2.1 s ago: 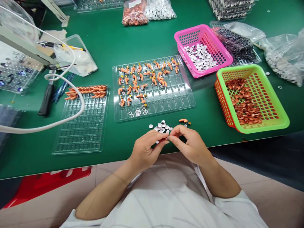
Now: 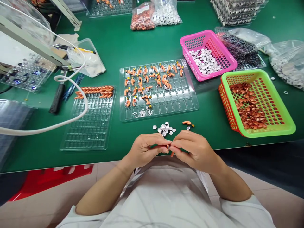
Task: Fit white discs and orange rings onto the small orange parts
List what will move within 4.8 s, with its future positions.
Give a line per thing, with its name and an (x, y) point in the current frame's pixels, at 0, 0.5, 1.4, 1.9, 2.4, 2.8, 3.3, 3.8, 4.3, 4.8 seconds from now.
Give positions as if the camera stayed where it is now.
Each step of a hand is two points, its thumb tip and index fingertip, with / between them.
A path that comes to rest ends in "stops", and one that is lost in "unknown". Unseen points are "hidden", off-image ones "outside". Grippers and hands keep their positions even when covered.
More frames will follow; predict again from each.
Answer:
small curved orange part: (170, 148) (169, 144) (177, 139) (176, 140) (181, 139) (179, 145) (177, 149) (183, 142) (181, 139) (178, 144)
left hand: (168, 150)/(174, 144) (169, 146)/(173, 142) (177, 140)/(177, 138) (173, 141)/(175, 139) (177, 142)/(181, 138) (176, 148)/(178, 142) (175, 154)/(176, 149) (182, 146)/(186, 144) (180, 145)/(183, 142) (177, 139)/(176, 141)
right hand: (173, 148)/(170, 152) (173, 143)/(170, 148) (181, 142)/(177, 141) (180, 147)/(176, 137) (180, 141)/(178, 138) (178, 145)/(178, 147) (176, 149)/(175, 153) (184, 142)/(181, 141) (181, 141)/(179, 138) (181, 142)/(177, 138)

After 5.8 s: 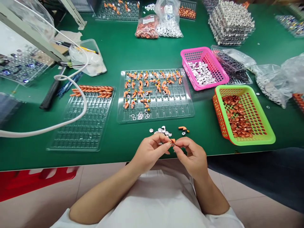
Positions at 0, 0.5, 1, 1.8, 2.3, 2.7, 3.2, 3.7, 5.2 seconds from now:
small curved orange part: (173, 143) (176, 149) (177, 155) (175, 139) (176, 140) (176, 141) (176, 141) (175, 142) (173, 143)
left hand: (174, 143)/(172, 145) (177, 153)/(180, 148) (179, 159)/(180, 154) (178, 144)/(175, 139) (177, 143)/(176, 138) (179, 146)/(177, 141) (177, 144)/(178, 139) (173, 144)/(178, 139) (171, 145)/(175, 141)
right hand: (176, 147)/(176, 147) (181, 149)/(176, 148) (183, 151)/(177, 151) (183, 148)/(177, 145) (181, 148)/(177, 146) (181, 147)/(177, 144) (180, 147)/(177, 144) (179, 146)/(176, 145) (176, 146)/(174, 142)

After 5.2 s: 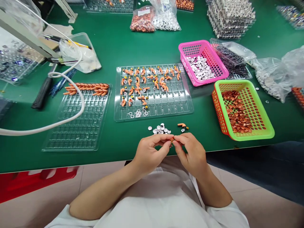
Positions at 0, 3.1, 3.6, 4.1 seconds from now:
small curved orange part: (172, 140) (166, 147) (164, 146) (166, 147)
right hand: (176, 143)/(173, 139) (169, 148)/(169, 146) (166, 146)/(165, 144) (169, 147)/(168, 145)

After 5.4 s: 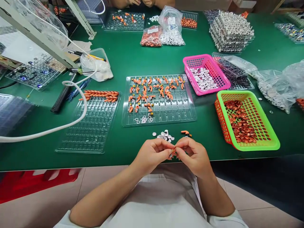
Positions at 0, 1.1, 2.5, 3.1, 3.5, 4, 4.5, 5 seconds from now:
small curved orange part: (173, 153) (173, 139) (175, 139) (173, 143) (175, 142) (175, 142) (175, 146) (174, 149)
left hand: (176, 152)/(175, 150) (172, 141)/(172, 141) (173, 143)/(174, 142) (170, 146)/(173, 144) (173, 146)/(177, 143) (174, 146)/(177, 143) (172, 148)/(178, 145) (172, 151)/(176, 148)
right hand: (177, 148)/(176, 150) (173, 147)/(169, 145) (176, 149)/(173, 143) (175, 152)/(172, 148) (178, 151)/(176, 147) (179, 148)/(178, 145) (177, 150)/(176, 146) (177, 152)/(176, 148)

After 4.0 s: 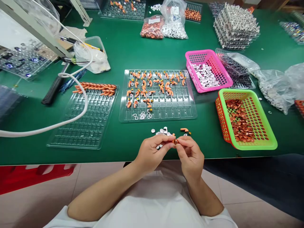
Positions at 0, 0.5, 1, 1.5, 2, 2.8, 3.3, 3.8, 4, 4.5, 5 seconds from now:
small curved orange part: (175, 140) (174, 144) (174, 147) (173, 149) (174, 149) (173, 147) stops
left hand: (173, 144)/(177, 140) (171, 145)/(177, 143) (171, 148)/(176, 146) (169, 148)/(175, 147) (168, 149)/(177, 149) (168, 150)/(176, 146) (168, 149)/(173, 147) (172, 149)/(173, 145) (173, 146)/(174, 144) (171, 146)/(169, 145) (174, 147)/(174, 144)
right hand: (178, 146)/(178, 143) (177, 148)/(176, 144) (176, 150)/(175, 146) (177, 150)/(174, 146) (178, 151)/(176, 146) (175, 151)/(174, 147) (175, 154)/(175, 149) (174, 154)/(173, 150) (174, 155)/(173, 150) (173, 154)/(172, 150) (176, 152)/(176, 147)

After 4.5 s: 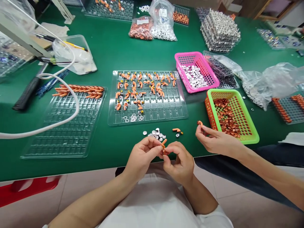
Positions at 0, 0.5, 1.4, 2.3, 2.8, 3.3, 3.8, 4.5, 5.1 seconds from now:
small curved orange part: (164, 147) (166, 148) (164, 143) (165, 143) (165, 144) (168, 145) (165, 152) (165, 153) (164, 160)
left hand: (163, 147)/(161, 147) (166, 148)/(165, 145) (165, 149)/(166, 146) (166, 148)/(165, 145) (164, 148)/(166, 147) (165, 151)/(169, 148) (166, 155)/(168, 151) (167, 157)/(167, 154) (165, 165)/(170, 160)
right hand: (166, 155)/(164, 152) (168, 153)/(168, 148) (170, 149)/(164, 144) (170, 147)/(165, 143) (168, 149)/(165, 147) (170, 149)/(168, 152) (167, 152)/(166, 154) (166, 153)/(167, 158) (165, 159)/(166, 164)

